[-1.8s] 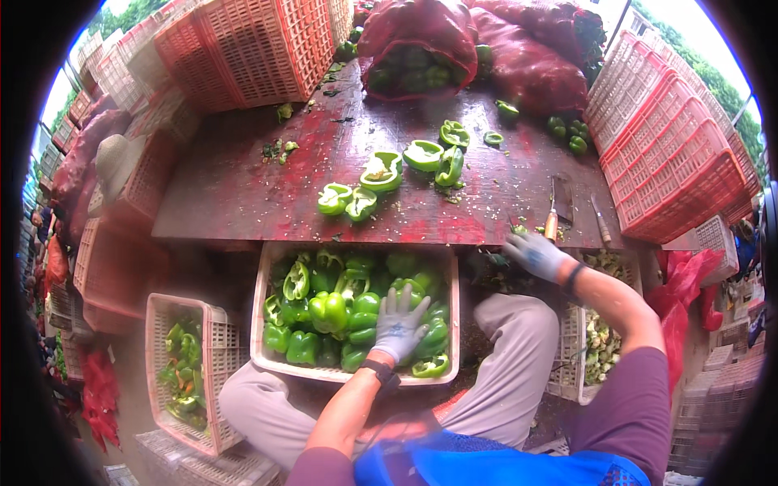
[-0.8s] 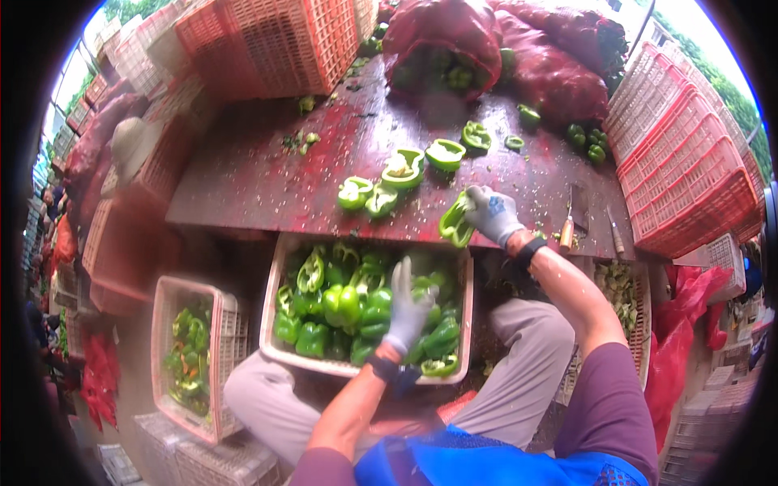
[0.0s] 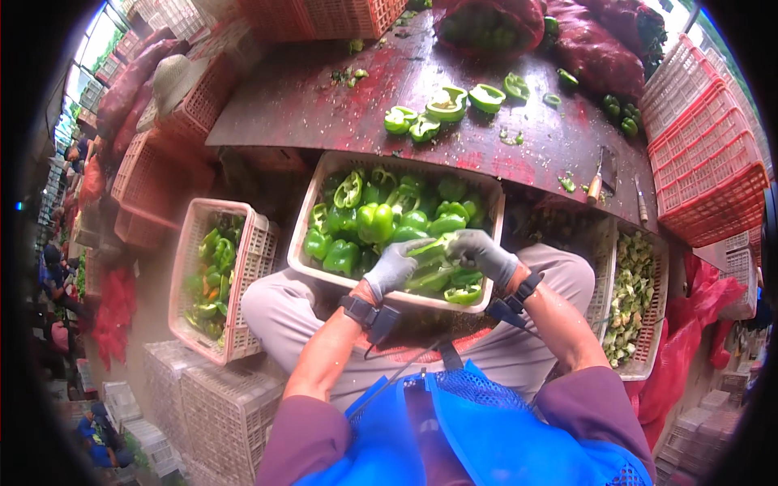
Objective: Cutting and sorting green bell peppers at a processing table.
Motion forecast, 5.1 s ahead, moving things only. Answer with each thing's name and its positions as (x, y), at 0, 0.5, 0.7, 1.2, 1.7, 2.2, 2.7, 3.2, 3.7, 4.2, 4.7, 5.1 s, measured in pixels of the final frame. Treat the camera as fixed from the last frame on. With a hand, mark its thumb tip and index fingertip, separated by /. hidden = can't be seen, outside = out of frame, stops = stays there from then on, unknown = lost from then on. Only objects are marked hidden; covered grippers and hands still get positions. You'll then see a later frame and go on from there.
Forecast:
green pepper half: (446, 104) (446, 104) (446, 104) (446, 104) (453, 109) (410, 200) (379, 225) hidden hidden hidden hidden hidden
green pepper half: (424, 128) (424, 128) (424, 128) (424, 128) (424, 128) (424, 128) (424, 128) (424, 128) (424, 128) (443, 147) (400, 225) hidden
pale pepper core: (452, 242) (612, 228) hidden hidden hidden hidden hidden hidden hidden hidden hidden hidden
left hand: (411, 266)/(430, 243) (391, 283)/(404, 262) (372, 276)/(391, 267) (368, 274)/(381, 271) (384, 277)/(393, 261) (395, 201)/(414, 192) (362, 224)/(364, 205) (366, 256)/(360, 229) (369, 259)/(359, 229) (388, 225)/(367, 200) (405, 233)/(409, 215) (411, 275)/(425, 256)
right hand: (447, 248)/(446, 249) (607, 229)/(608, 224) (626, 293)/(632, 285) (460, 97)/(475, 93) (453, 117)/(457, 108) (424, 222)/(414, 202) (457, 190)/(446, 183) (639, 277)/(645, 275) (450, 135)/(433, 124) (444, 150)/(446, 142) (416, 231)/(403, 213) (582, 197)/(582, 173)

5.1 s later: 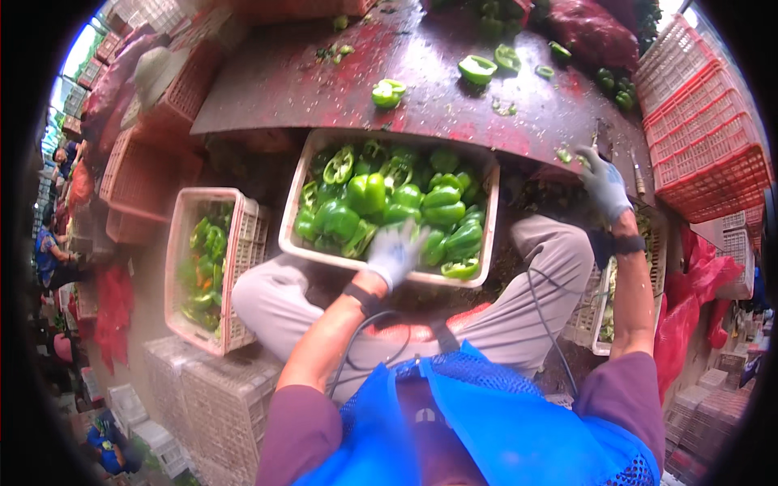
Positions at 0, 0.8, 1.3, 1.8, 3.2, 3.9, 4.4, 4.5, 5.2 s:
green pepper half: (477, 70) (484, 70) (401, 147) (379, 175) hidden hidden hidden hidden hidden
green pepper half: (388, 94) (388, 94) (388, 94) (388, 94) (388, 94) (388, 94) (393, 100) (377, 114) (378, 180)
left hand: (409, 251)/(423, 231) (430, 252)/(431, 242) (388, 159)/(410, 159) (372, 176)/(385, 169) (420, 267)/(428, 242) (430, 240)/(427, 208) (423, 224)/(421, 198) (394, 192)/(386, 178) (375, 183)/(373, 160)
right hand: (582, 168)/(582, 144) (460, 65)/(478, 70) (422, 163)/(409, 147) (394, 206)/(382, 192) (530, 74)/(527, 64) (426, 154)/(426, 148) (390, 114)/(396, 92) (378, 133)/(381, 103) (407, 203)/(397, 183)

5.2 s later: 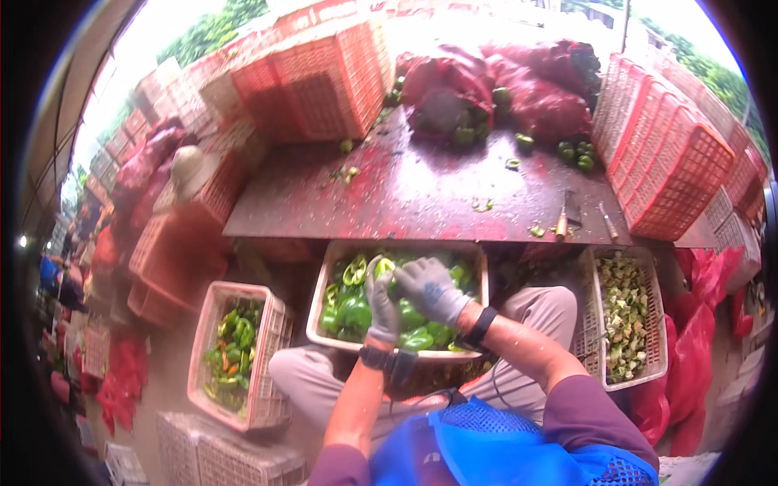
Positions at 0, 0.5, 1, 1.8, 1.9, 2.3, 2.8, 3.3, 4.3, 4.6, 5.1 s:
green pepper half: (384, 271) (393, 281) (382, 284) (413, 306) (415, 306) hidden hidden hidden hidden hidden hidden
left hand: (383, 274)/(380, 258) (388, 281)/(387, 272) (385, 284)/(378, 271) (420, 303)/(425, 305) (420, 305)/(425, 307) (399, 302)/(398, 302) (333, 289)/(337, 290) (375, 273)/(374, 270) (385, 260)/(382, 244) (390, 231)/(386, 213) (415, 186)/(409, 175)
right hand: (408, 288)/(399, 272) (404, 300)/(396, 285) (392, 282)/(387, 284) (423, 316)/(428, 307) (424, 320)/(429, 312) (442, 324)/(440, 317) (387, 327)/(371, 313) (387, 346)/(386, 343) (472, 253)/(471, 247) (463, 149)/(476, 138) (473, 113)/(479, 96)

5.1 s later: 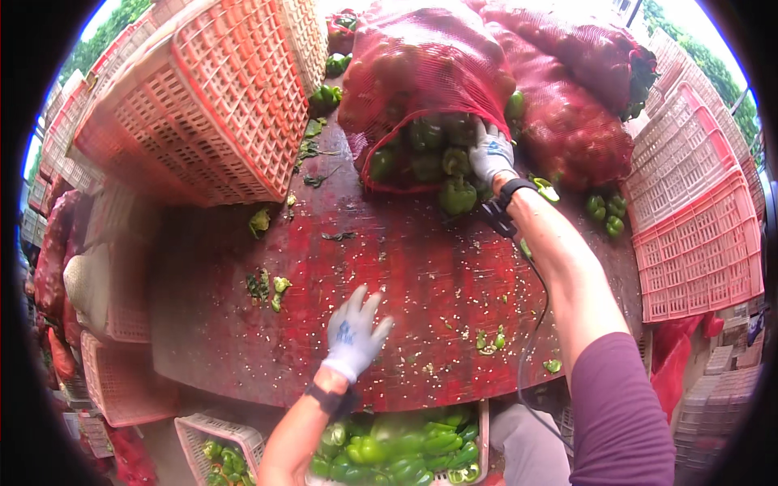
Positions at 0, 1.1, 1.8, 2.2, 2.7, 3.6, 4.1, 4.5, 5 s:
cleaver with wooden handle: (591, 310) (591, 310) (591, 310) (591, 310) (591, 310) (591, 310) (596, 319) (564, 319) (566, 325)
red mesh sack of peppers: (425, 95) (436, 67) (435, 79) (419, 79) (434, 70) (415, 175) stops
green bell pepper: (457, 196) (457, 196) (457, 196) (457, 196) (457, 196) (457, 196) (462, 336) (539, 301) (559, 294)
left hand: (384, 323)/(371, 298) (404, 139)/(401, 94) (384, 157)/(398, 147) (380, 157)/(381, 158) (392, 186)/(388, 184) (419, 358)/(394, 328) (435, 350)/(414, 333) (508, 330)/(494, 314) (541, 304)/(532, 281)
right hand: (466, 148)/(477, 115) (460, 221)/(466, 193) (459, 214)/(466, 197) (457, 211)/(471, 195) (447, 165)/(451, 155) (583, 348)/(600, 332) (582, 346)/(594, 332) (558, 368)/(563, 357) (560, 367)/(565, 353)

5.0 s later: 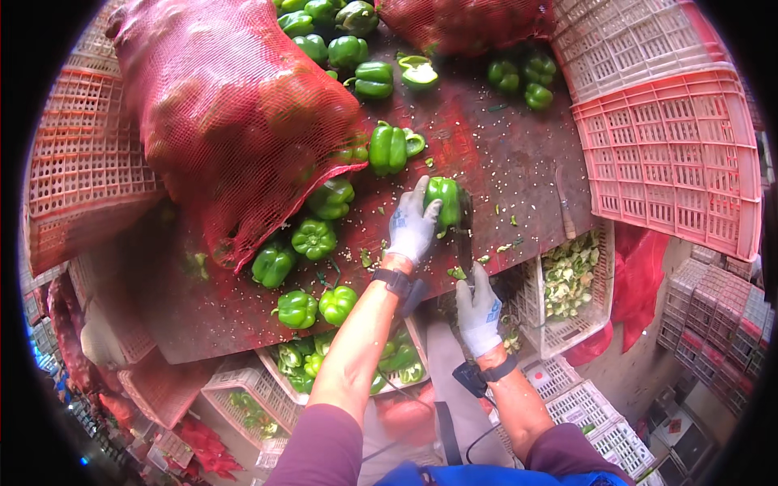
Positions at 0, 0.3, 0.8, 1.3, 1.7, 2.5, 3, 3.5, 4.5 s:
cleaver with wooden handle: (464, 233) (461, 220) (477, 156) (397, 134) (411, 190) (367, 280) (445, 235) (444, 268) (331, 306)
green bell pepper: (338, 304) (338, 304) (338, 304) (343, 302) (351, 293) (345, 294) (391, 257) stops
green bell pepper: (297, 310) (297, 310) (297, 310) (297, 310) (297, 310) (297, 310) (297, 310) (297, 310) (264, 314)
left hand: (437, 206)/(423, 178) (432, 205)/(420, 179) (402, 231)/(388, 205) (355, 313)/(332, 294) (362, 306)/(339, 284) (360, 304)/(337, 287) (345, 285)/(337, 274) (487, 340)/(487, 306) (277, 317)/(255, 313)
right hand: (460, 283)/(470, 263) (461, 263)/(463, 253) (460, 216)/(464, 205) (402, 176)/(409, 171) (415, 244)/(415, 228) (387, 321)/(391, 313) (439, 288)/(442, 279) (431, 323)/(439, 314) (345, 330)/(336, 319)

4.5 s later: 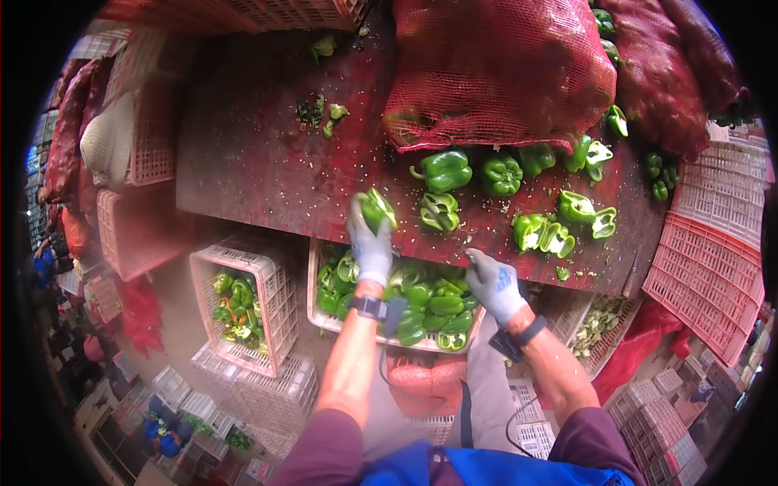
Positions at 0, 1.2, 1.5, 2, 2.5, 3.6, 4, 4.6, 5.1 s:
cleaver with wooden handle: (447, 241) (473, 184) (484, 197) (502, 254) (507, 252) (469, 194) (524, 234) (531, 232) (513, 208)
green bell pepper: (377, 210) (307, 220) stops
green bell pepper: (445, 170) (464, 181) (469, 183) (437, 166) (335, 153) (341, 164) stops
green bell pepper: (501, 175) (501, 175) (501, 175) (501, 175) (501, 175) (444, 173) (430, 173) stops
green bell pepper: (535, 158) (535, 158) (535, 158) (535, 158) (535, 158) (535, 158) (532, 149) (516, 196) (498, 195)
left hand: (389, 221)/(363, 203) (458, 186)/(441, 170) (450, 205)/(435, 181) (451, 204)/(465, 181) (356, 182)/(352, 164) (444, 185)/(428, 160) (523, 163)/(517, 138) (486, 209)/(498, 172) (479, 211)/(486, 177)
right hand: (471, 270)/(468, 256) (480, 223)/(484, 218) (491, 242)/(492, 232) (498, 305)/(501, 294) (497, 293)/(502, 284) (478, 240)/(479, 233) (517, 281)/(518, 276) (520, 269)/(522, 261) (510, 248)/(512, 237)

